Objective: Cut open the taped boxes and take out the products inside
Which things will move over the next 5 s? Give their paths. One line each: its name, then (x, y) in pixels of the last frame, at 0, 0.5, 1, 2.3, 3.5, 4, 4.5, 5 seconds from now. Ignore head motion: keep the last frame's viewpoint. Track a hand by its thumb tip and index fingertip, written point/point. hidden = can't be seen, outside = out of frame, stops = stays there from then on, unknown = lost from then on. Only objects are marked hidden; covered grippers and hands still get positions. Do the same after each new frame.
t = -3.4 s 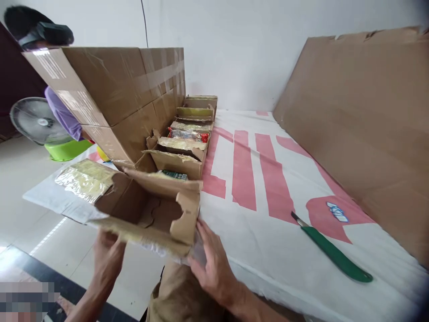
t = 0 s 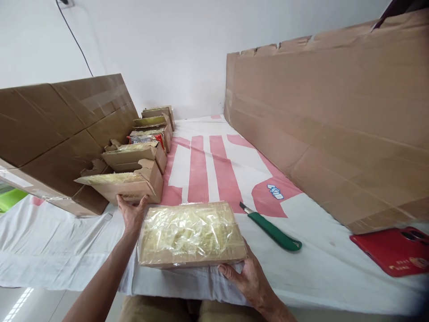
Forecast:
cardboard box with yellow tape: (191, 234) (192, 233) (182, 248) (164, 263) (149, 271) (151, 270) (157, 267) (167, 263)
green utility knife: (271, 229) (271, 229) (271, 229) (259, 237) (160, 228) (154, 232) (155, 238) (186, 245)
right hand: (219, 261)/(227, 225) (218, 260)/(224, 227) (211, 274)/(216, 238) (262, 223)/(254, 217) (164, 235)/(173, 235) (160, 237)/(165, 233) (172, 241)/(172, 246) (207, 244)/(206, 258)

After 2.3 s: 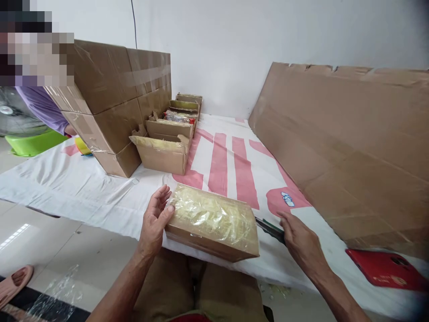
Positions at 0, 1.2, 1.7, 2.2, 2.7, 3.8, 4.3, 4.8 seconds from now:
cardboard box with yellow tape: (212, 224) (204, 226) (205, 226) (205, 226) (208, 226) (208, 224) (217, 224) (221, 223)
green utility knife: (273, 231) (202, 199) (195, 201) (199, 205) (228, 216) (267, 226) (280, 236) (280, 236)
left hand: (172, 204)/(166, 188) (180, 210)/(182, 191) (180, 210)/(182, 189) (179, 210)/(180, 189) (179, 212)/(180, 191) (178, 210)/(171, 189) (176, 225)/(171, 209) (133, 186)/(135, 182)
right hand: (281, 220)/(272, 214) (207, 205)/(213, 207) (201, 206)/(203, 204) (216, 210)/(214, 214) (251, 218)/(248, 227) (274, 232)/(269, 228) (270, 235)/(259, 224) (265, 240)/(261, 221)

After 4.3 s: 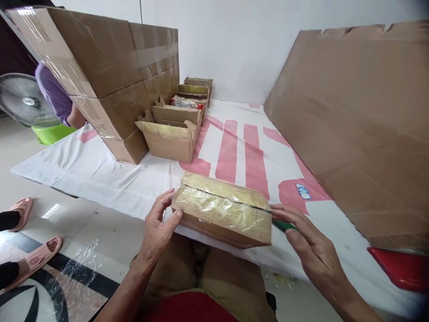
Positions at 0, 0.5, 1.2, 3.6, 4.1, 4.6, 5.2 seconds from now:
cardboard box with yellow tape: (223, 210) (226, 210) (227, 214) hidden (220, 208) (216, 220) (213, 211)
small blue-edged sticker: hidden (141, 168) (141, 166) (315, 196) hidden hidden hidden
left hand: (180, 209)/(176, 194) (141, 172)/(143, 168) (144, 168)/(140, 168) unknown
right hand: (279, 225)/(267, 213) (273, 229)/(271, 211) (271, 237)/(265, 227) (320, 201)/(308, 196) (264, 234)/(271, 221) (278, 296)/(259, 257) (240, 189)/(239, 175)

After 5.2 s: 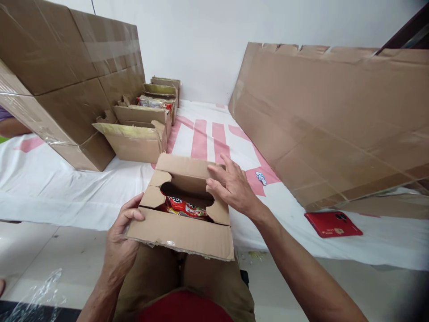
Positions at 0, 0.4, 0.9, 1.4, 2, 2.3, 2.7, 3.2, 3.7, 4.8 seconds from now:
cardboard box with yellow tape: (184, 206) (188, 205) (191, 191) (195, 192) (191, 191) (193, 192) stops
red snack packet: (186, 208) (186, 208) (186, 208) (186, 208) (177, 190) (170, 189) (174, 184) (201, 138) hidden hidden
left hand: (149, 220)/(141, 221) (154, 221)/(149, 213) (134, 197)/(135, 187) (175, 184)/(173, 188) (154, 186)/(146, 167) (153, 186)/(147, 166) (154, 189)/(149, 165) (161, 183)/(151, 159) (198, 204)/(225, 209) (129, 214)/(124, 184)
right hand: (206, 182)/(206, 169) (207, 179)/(203, 169) (209, 170)/(203, 164) (206, 172)/(204, 169) (199, 195)/(195, 201) (187, 193)/(190, 200) (191, 181)/(190, 188) (238, 125)/(239, 137) (337, 147)/(257, 149) (251, 230)/(247, 190)

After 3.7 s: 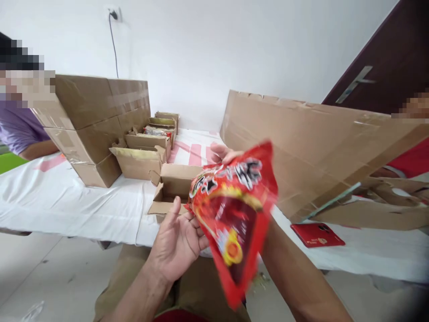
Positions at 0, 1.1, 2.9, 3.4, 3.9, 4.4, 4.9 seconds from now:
cardboard box with yellow tape: (178, 191) (178, 191) (178, 191) (178, 191) (178, 191) (181, 178) (148, 192)
red snack packet: (231, 210) (176, 206) (126, 162) (129, 160) (132, 159) (136, 157) (136, 157)
left hand: (187, 197)/(208, 204) (148, 193)/(140, 183) (134, 175)/(132, 175) unknown
right hand: (241, 156)/(221, 161) (213, 200)/(214, 183) (155, 166)/(155, 166) (163, 154)/(157, 159) (227, 206)/(225, 194) (201, 207)/(203, 184) (173, 214)/(177, 189)

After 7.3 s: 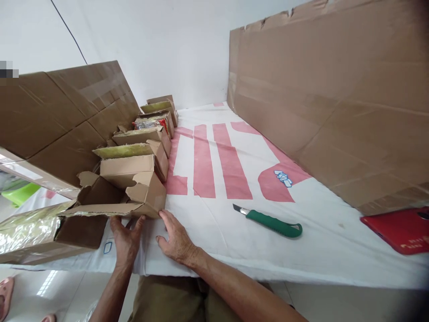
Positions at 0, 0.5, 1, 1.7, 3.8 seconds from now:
cardboard box with yellow tape: (121, 191) (128, 172) (134, 164) (147, 168) (147, 168)
small blue-edged sticker: (108, 247) (108, 247) (108, 247) (108, 247) (291, 185)
right hand: (158, 239)/(156, 211) (159, 239)/(156, 212) (161, 235)/(156, 213) (131, 237)/(120, 235) (295, 188)/(289, 183)

